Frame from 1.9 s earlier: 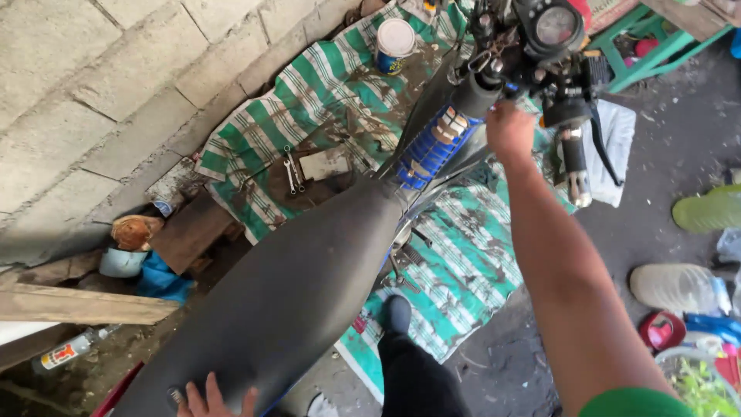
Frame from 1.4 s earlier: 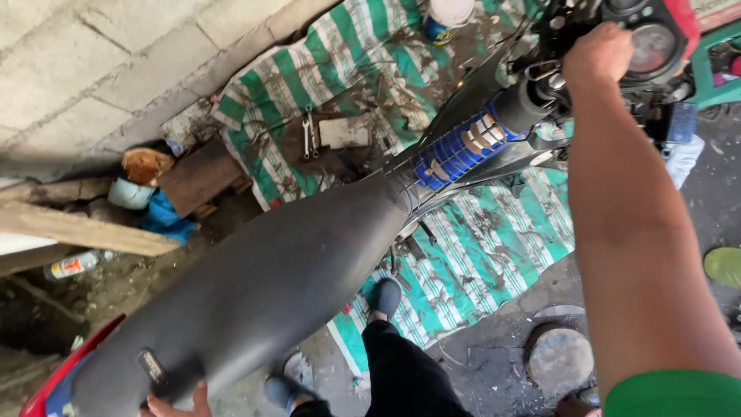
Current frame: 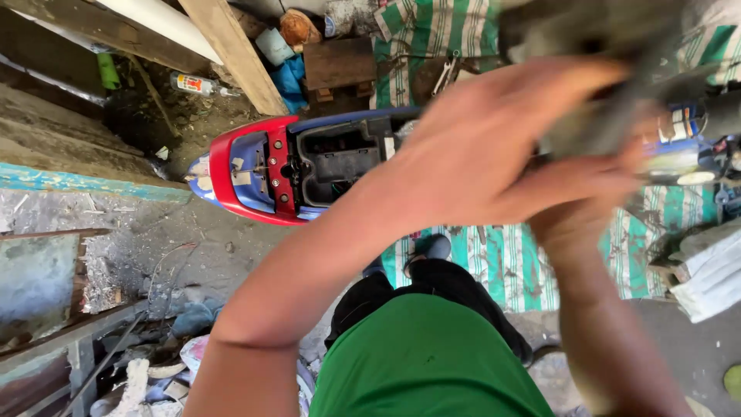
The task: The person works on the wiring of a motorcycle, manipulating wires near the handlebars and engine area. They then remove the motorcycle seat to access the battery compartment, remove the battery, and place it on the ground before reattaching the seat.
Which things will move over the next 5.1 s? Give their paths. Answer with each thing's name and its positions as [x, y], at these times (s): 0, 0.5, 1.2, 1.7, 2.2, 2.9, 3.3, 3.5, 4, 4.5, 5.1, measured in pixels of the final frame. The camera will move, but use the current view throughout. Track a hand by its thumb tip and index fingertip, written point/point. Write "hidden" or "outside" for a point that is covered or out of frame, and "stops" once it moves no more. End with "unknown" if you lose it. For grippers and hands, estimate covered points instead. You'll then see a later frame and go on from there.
black motorcycle seat: [602, 58] [617, 125] stops
black plastic storage box: [345, 156] [372, 159] [370, 163] [363, 161] [368, 142] [505, 110] [494, 117] [508, 126] [540, 135] [525, 125] [538, 132]
left hand: [590, 172]/[576, 77] [325, 185]/[316, 180] [316, 196]/[299, 199] [305, 192]/[298, 207] [298, 177]/[290, 191] [423, 137]/[415, 150] [433, 81]/[416, 77] [463, 61]/[452, 64] [328, 214]/[326, 201] [325, 240]/[321, 216] [339, 235]/[337, 214]

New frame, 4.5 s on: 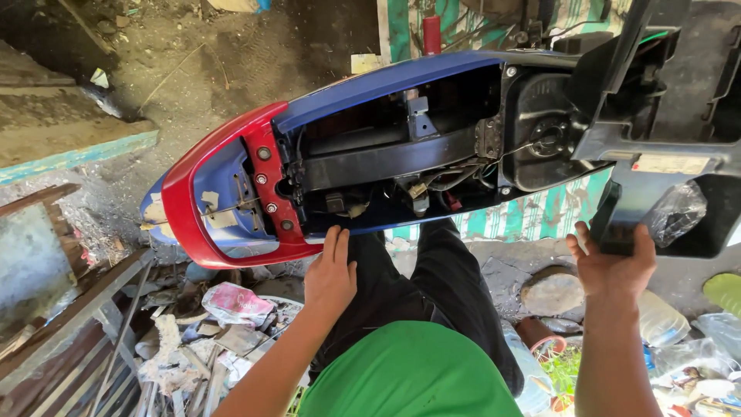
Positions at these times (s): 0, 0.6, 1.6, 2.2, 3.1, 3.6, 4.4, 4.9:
black plastic storage box: [666, 130] [678, 134] [681, 107] [671, 152] [570, 321] [676, 365] outside outside
left hand: [352, 262]/[344, 231] [367, 248]/[363, 222] [365, 233]/[359, 214] [382, 232]/[376, 211] [542, 282]/[530, 240] [703, 339]/[681, 316] outside unknown
right hand: [639, 229]/[619, 213] [594, 231]/[583, 233] [645, 208]/[624, 189] [610, 269]/[617, 244] [561, 396]/[538, 381] outside/[619, 407] [734, 335]/[727, 330] outside

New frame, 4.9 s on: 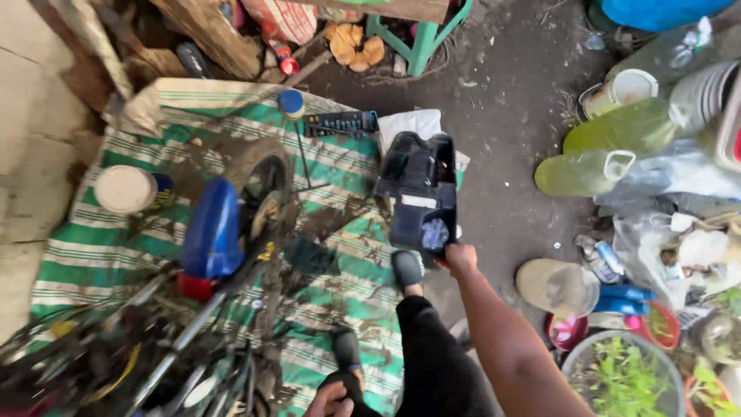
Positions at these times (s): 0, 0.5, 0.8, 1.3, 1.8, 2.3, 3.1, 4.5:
black plastic storage box: [419, 191] [421, 158] [422, 153] [421, 172] [421, 172] hidden hidden hidden
right hand: [454, 253]/[445, 252] [447, 212]/[451, 204] [456, 188]/[473, 198] [459, 258]/[450, 258] outside outside outside outside

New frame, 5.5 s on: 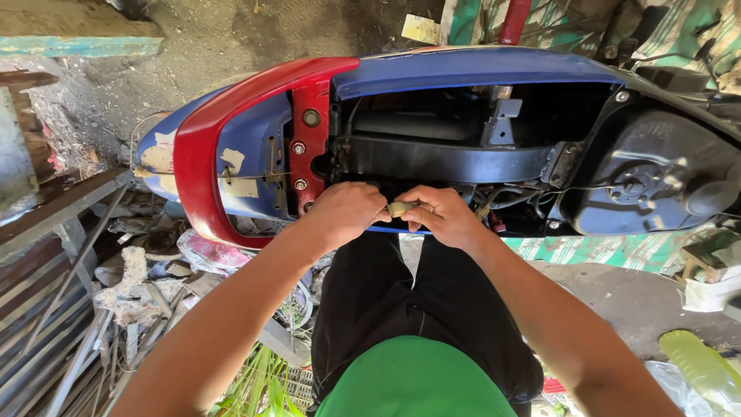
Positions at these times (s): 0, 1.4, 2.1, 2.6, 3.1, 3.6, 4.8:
left hand: [390, 217]/[376, 211] [391, 219]/[373, 222] [392, 221]/[376, 217] [385, 227]/[371, 217] [390, 218]/[371, 213] [382, 207]/[383, 207] [379, 194]/[382, 195]
right hand: [404, 214]/[398, 202] [402, 213]/[392, 203] [412, 217]/[415, 190] [400, 224]/[399, 206] [399, 217]/[402, 196] [389, 221]/[401, 196] [401, 223]/[404, 200]

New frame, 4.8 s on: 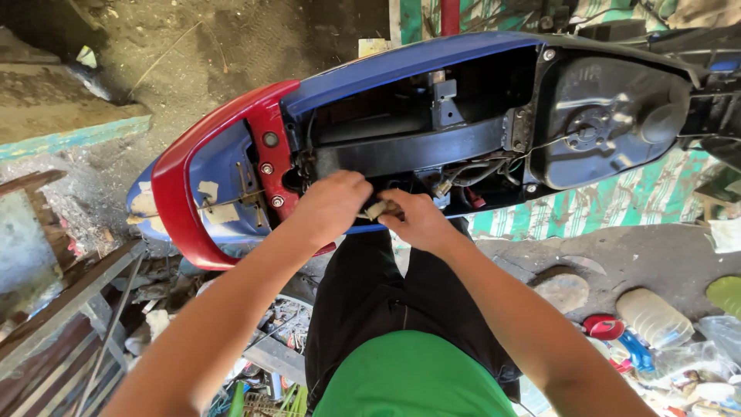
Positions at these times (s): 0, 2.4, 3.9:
black motorcycle seat: hidden outside [416, 116]
left hand: [355, 196]/[359, 196] [526, 393]/[511, 347] [260, 226]/[250, 242]
right hand: [382, 218]/[381, 196] outside outside

